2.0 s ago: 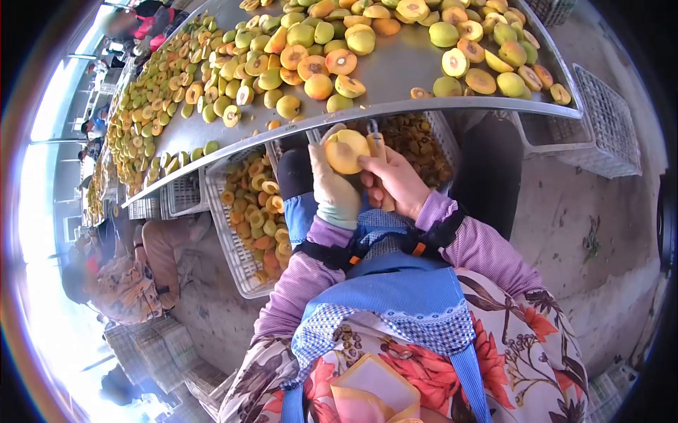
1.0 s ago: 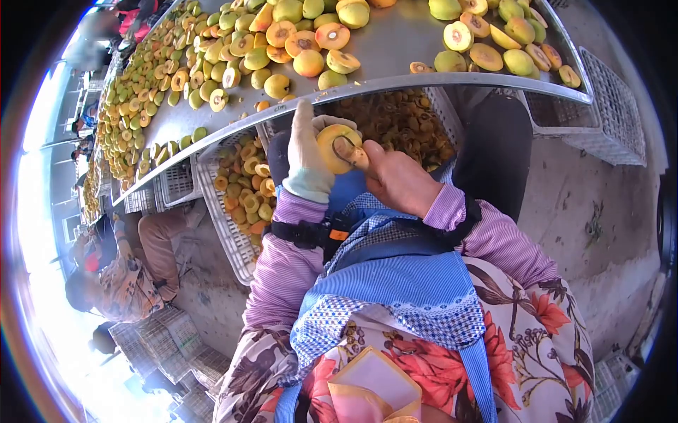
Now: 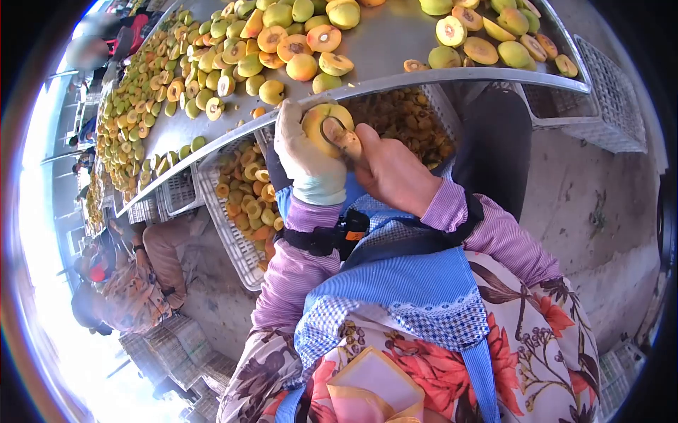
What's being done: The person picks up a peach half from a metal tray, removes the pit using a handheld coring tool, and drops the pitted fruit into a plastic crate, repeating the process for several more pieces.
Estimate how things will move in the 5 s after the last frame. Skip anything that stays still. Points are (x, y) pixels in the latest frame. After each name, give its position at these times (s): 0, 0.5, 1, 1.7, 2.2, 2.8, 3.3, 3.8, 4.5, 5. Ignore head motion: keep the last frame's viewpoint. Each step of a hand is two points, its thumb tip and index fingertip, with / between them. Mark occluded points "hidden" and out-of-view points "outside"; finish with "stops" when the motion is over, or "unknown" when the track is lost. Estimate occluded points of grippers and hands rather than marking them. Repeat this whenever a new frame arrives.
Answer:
wooden-handled coring tool: (350, 144) (354, 148) (353, 145) (350, 152) (353, 159) (355, 170) (350, 165) (347, 179) (351, 156) (358, 169)
yellow peach half: (327, 128) (338, 138) (338, 136) (335, 148) (330, 146) (336, 153) (332, 150) (337, 154) (336, 140) (339, 154)
left hand: (307, 105)/(321, 104) (309, 119)/(328, 112) (336, 107)/(341, 111) (335, 122)/(342, 125) (334, 123)/(335, 117) (337, 131)/(342, 130) (339, 127)/(344, 119) (327, 134)/(339, 132) (332, 118)/(339, 120) (318, 131)/(334, 129)
right hand: (361, 165)/(366, 148) (360, 167)/(362, 147) (364, 160)/(365, 142) (364, 168)/(362, 152) (356, 188)/(351, 173) (356, 192)/(353, 178) (351, 190)/(349, 178) (350, 205)/(356, 198) (354, 183)/(353, 166) (360, 193)/(356, 177)

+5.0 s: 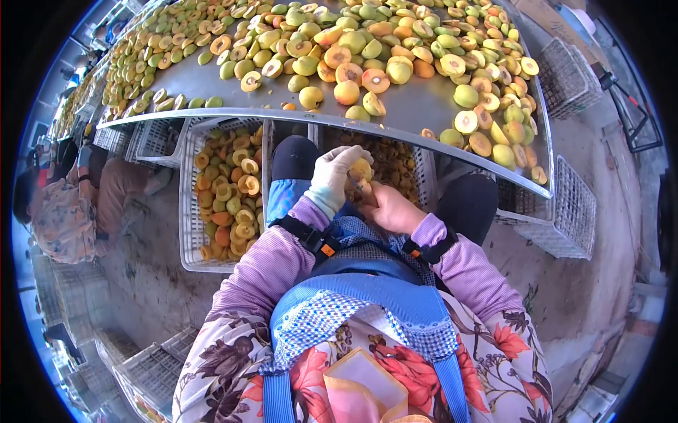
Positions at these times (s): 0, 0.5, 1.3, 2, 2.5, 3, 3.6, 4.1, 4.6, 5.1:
wooden-handled coring tool: (363, 189) (370, 185) (370, 191) (387, 200) (378, 193) (387, 172) (379, 164) (370, 174) (367, 174) (371, 184)
yellow peach half: (359, 170) (367, 165) (372, 169) (374, 162) hidden hidden hidden hidden hidden hidden
yellow-green peach half: (310, 97) (310, 97) (310, 97) (310, 97) (310, 97) (330, 89) (360, 151) (362, 152) (363, 153) (361, 164)
left hand: (355, 146)/(364, 151) (373, 149)/(375, 154) (375, 154)/(382, 158) (361, 131)/(380, 141) (230, 116)/(221, 115) (323, 79)/(335, 77) (346, 130)/(363, 129) (350, 128)/(370, 137) (353, 129)/(368, 140) (350, 135)/(370, 147)
right hand: (358, 208)/(358, 196) (363, 202)/(365, 189) (362, 212)/(370, 211) (397, 217)/(394, 219) (375, 207)/(384, 198) (376, 183)/(379, 187) (369, 174)/(379, 165) (362, 186)/(363, 175) (361, 193)/(357, 185) (367, 201)/(372, 180)

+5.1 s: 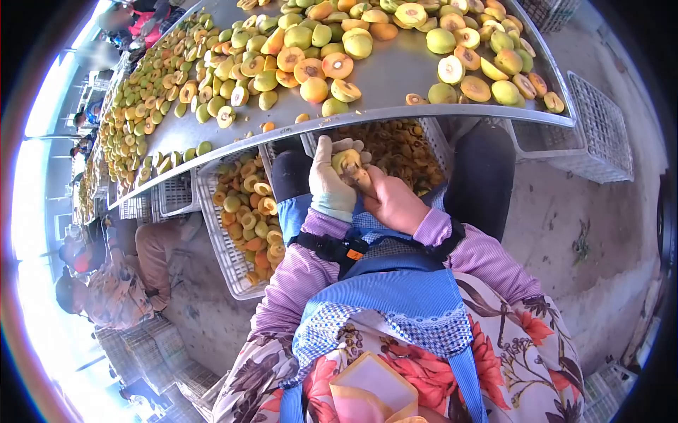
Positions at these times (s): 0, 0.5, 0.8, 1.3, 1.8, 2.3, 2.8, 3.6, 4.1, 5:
wooden-handled coring tool: (362, 180) (374, 172) (365, 175) (361, 181) (353, 172) (353, 184) (364, 186) (390, 184) (391, 165) (388, 174)
yellow-green peach half: (346, 162) (344, 159) (343, 158) (344, 164) (340, 156) (344, 162) (359, 168) (290, 163) (222, 242) hidden
left hand: (320, 140)/(347, 143) (305, 140)/(340, 136) (302, 141)/(344, 138) (323, 134)/(350, 143) (320, 131)/(343, 138) (328, 135)/(350, 146) (360, 143)/(368, 156) (257, 153)/(282, 139) (208, 239)/(214, 231) (227, 193)/(233, 191)
right hand: (364, 199)/(363, 175) (368, 189)/(375, 175) (359, 193)/(361, 175) (363, 201)/(358, 178) (357, 191)/(351, 171) (352, 200)/(345, 183) (366, 212)/(372, 208) (394, 194)/(398, 180) (395, 179)/(391, 164) (384, 188)/(389, 170)

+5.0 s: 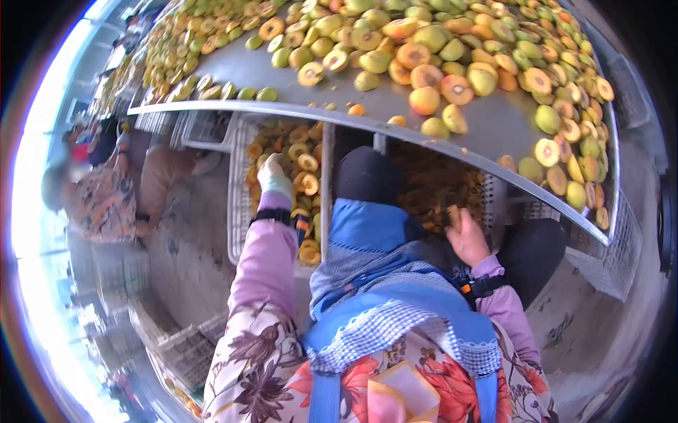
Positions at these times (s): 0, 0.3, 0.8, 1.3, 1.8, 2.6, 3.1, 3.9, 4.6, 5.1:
wooden-handled coring tool: (456, 217) (458, 206) (468, 207) (446, 202) (447, 197) (451, 218) (477, 237) (450, 232) (452, 193) (469, 211)
orange peach half: (424, 100) (424, 100) (416, 93) (429, 174) (441, 173) (446, 190) (471, 206) (445, 159) (432, 183) hidden
left hand: (275, 154)/(281, 155) (399, 82)/(394, 83) (400, 70)/(422, 77) (413, 148)/(440, 153) (428, 151)/(446, 148) (451, 171)/(455, 175) (481, 184)/(487, 194) (439, 130)/(455, 141) (430, 160)/(432, 156) (241, 202)/(241, 209)
right hand: (447, 228)/(457, 213) (449, 225)/(459, 209) (458, 218)/(461, 218) (433, 218)/(450, 210) (438, 213)/(452, 203) (443, 240)/(439, 232) (473, 257)/(474, 257) (449, 242)/(452, 226) (428, 208)/(433, 198) (453, 218)/(460, 207)

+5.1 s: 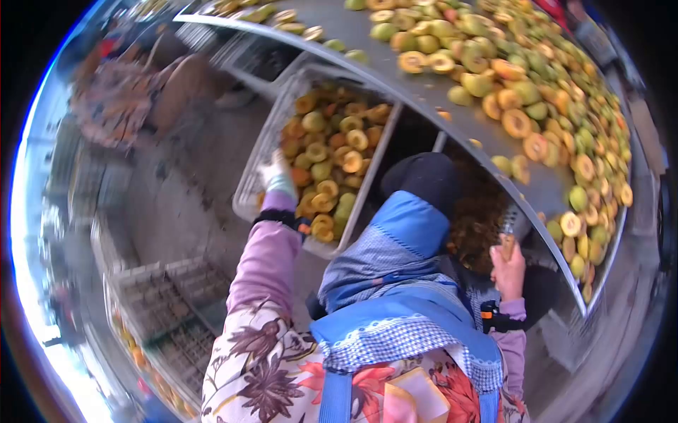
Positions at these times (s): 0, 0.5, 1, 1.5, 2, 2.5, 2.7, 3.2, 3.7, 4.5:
wooden-handled coring tool: (507, 246) (496, 240) (527, 244) (527, 247) (515, 234) (504, 242) (506, 246) (511, 258) (506, 254) (525, 243)
large orange peach half: hidden hidden (496, 148) (525, 190) (516, 214) (508, 226) (505, 230) (522, 242) hidden hidden
left hand: (276, 150)/(270, 158) (537, 134)/(537, 125) (507, 160)/(499, 133) (527, 161)/(534, 169) (517, 183)/(525, 187) (522, 200)/(521, 207) (521, 212)/(517, 215) (536, 230)/(532, 235) (418, 126)/(408, 121) (515, 131)/(514, 117)
right hand: (494, 247)/(499, 240) (486, 243)/(494, 238) (520, 246)/(517, 249) (518, 254)/(521, 253) (508, 239)/(516, 239) (493, 254)/(496, 237) (496, 262)/(493, 248) (503, 271)/(502, 277) (498, 261)/(495, 261) (521, 244)/(513, 245)

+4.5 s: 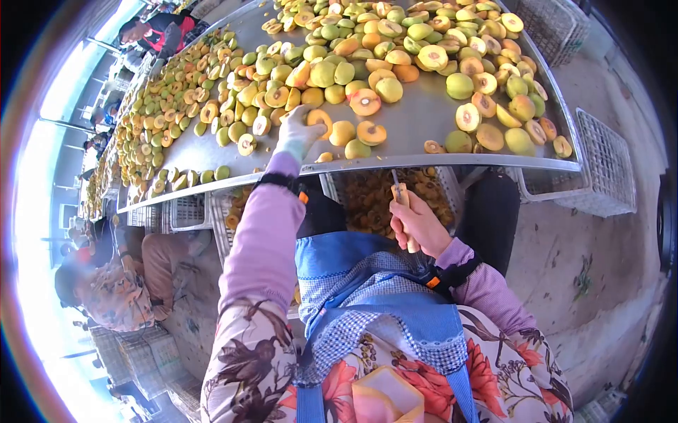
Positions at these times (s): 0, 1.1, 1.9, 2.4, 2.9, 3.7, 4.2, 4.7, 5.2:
wooden-handled coring tool: (400, 197) (368, 215) (389, 236) (401, 209) (388, 201) (375, 201) (377, 208) (395, 219) (391, 225)
orange peach half: (319, 124) (355, 196) (320, 202) hidden hidden hidden hidden hidden hidden
yellow-orange peach half: (342, 133) (342, 133) (342, 133) (350, 127) (330, 151) (363, 184) (366, 190) (391, 194) hidden
left hand: (321, 123)/(316, 112) (341, 165)/(359, 178) (315, 189)/(319, 184) (350, 142)/(350, 118) (307, 136)/(333, 135) (336, 169)/(358, 166) (354, 170)/(366, 177) (387, 173)/(398, 182) (267, 194)/(265, 197)
right hand: (392, 203)/(392, 209) (362, 234)/(366, 217) (395, 250)/(398, 253) (402, 223)/(409, 214) (380, 215)/(388, 217) (369, 217)/(376, 201) (375, 232)/(367, 217) (395, 241)/(400, 240) (396, 238)/(403, 226)

